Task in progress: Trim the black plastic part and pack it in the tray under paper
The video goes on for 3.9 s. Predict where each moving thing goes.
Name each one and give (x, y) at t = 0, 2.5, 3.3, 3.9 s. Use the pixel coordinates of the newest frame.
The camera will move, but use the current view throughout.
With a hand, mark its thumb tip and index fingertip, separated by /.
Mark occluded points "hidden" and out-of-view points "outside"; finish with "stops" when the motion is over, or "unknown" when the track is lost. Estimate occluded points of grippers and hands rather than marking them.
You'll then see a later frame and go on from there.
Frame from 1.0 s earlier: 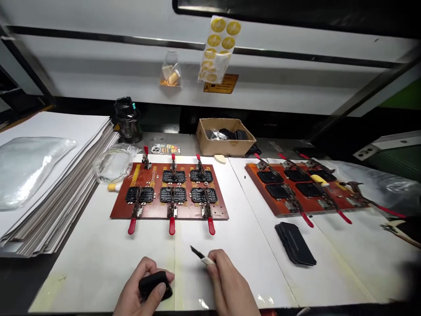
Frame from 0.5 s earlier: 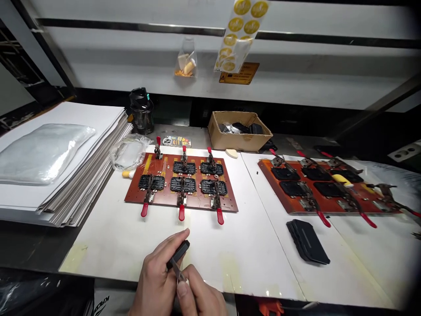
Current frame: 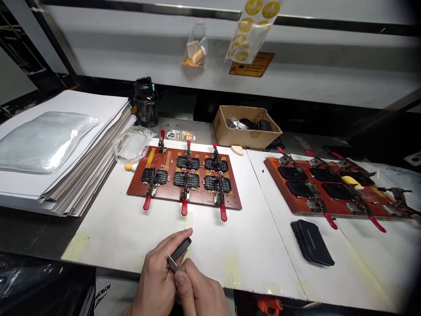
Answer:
black plastic part: (180, 251) (171, 261) (170, 258) (172, 256)
silver utility knife: (174, 265) (172, 270) (190, 251) (173, 263)
left hand: (180, 253)/(191, 231) (171, 268)/(186, 246) (170, 258)/(185, 242) (173, 266)/(188, 244)
right hand: (177, 271)/(179, 290) (176, 273)/(177, 289) (191, 257)/(197, 281) (174, 264)/(176, 284)

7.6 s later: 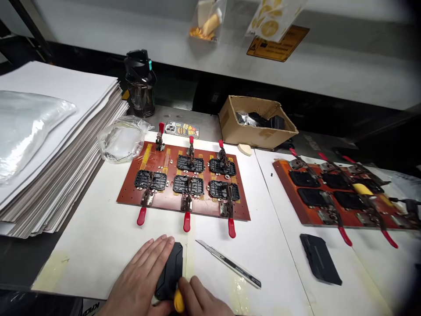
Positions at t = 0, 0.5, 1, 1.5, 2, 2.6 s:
small yellow applicator bottle: (179, 300) (181, 271) (178, 250) (184, 260) (181, 259) (180, 284)
left hand: (167, 283)/(173, 242) (175, 300)/(171, 244) (174, 298)/(171, 242) (174, 298)/(171, 241) (173, 293)/(170, 240) (172, 295)/(171, 241)
right hand: (183, 282)/(173, 272) (184, 275)/(180, 260) (178, 263)/(175, 259) (181, 271)/(181, 264) (180, 266)/(177, 257) (180, 282)/(175, 268)

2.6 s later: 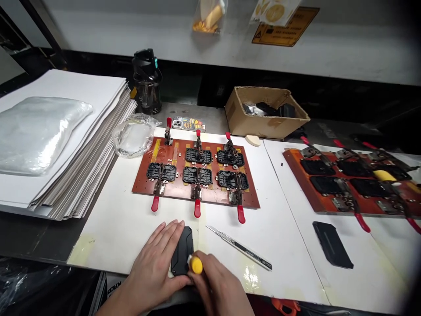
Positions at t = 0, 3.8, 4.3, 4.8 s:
black plastic part: (182, 251) hidden (139, 241) (162, 243)
small yellow applicator bottle: (195, 264) hidden hidden (133, 162)
orange air blow gun: (284, 306) outside hidden hidden
right hand: (195, 263)/(190, 251) outside unknown

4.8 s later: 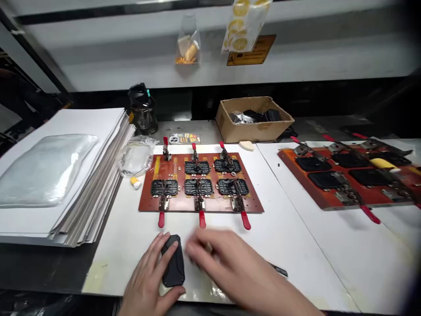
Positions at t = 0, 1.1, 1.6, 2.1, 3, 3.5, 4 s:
small clear plastic bag: hidden hidden hidden (168, 221) (204, 261) (183, 273) hidden
left hand: (175, 278)/(175, 244) (145, 253)/(153, 245) unknown
right hand: (181, 233)/(185, 246) (130, 167)/(134, 161) unknown

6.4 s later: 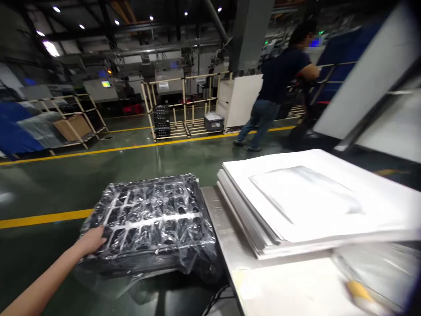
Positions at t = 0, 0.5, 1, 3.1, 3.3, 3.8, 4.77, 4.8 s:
white paper sheet: hidden (272, 234) (273, 222) hidden hidden (138, 217) (147, 210) (149, 209)
flat pack of clear bags: (306, 193) (306, 193) (306, 193) hidden (301, 180) (317, 183) stops

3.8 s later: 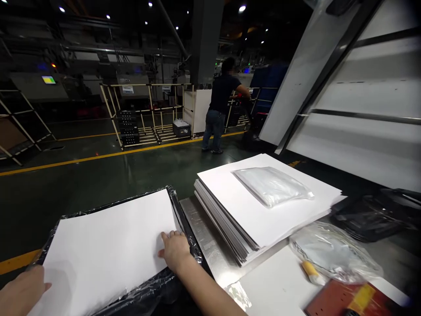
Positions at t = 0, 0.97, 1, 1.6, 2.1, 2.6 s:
white paper sheet: (109, 255) (120, 239) (123, 238) (124, 240) (122, 235) (113, 251)
right hand: (159, 251)/(164, 233) (149, 227)/(155, 214) (149, 228)/(156, 215) (151, 228)/(162, 214) (157, 257)/(167, 239) (167, 263)/(173, 242)

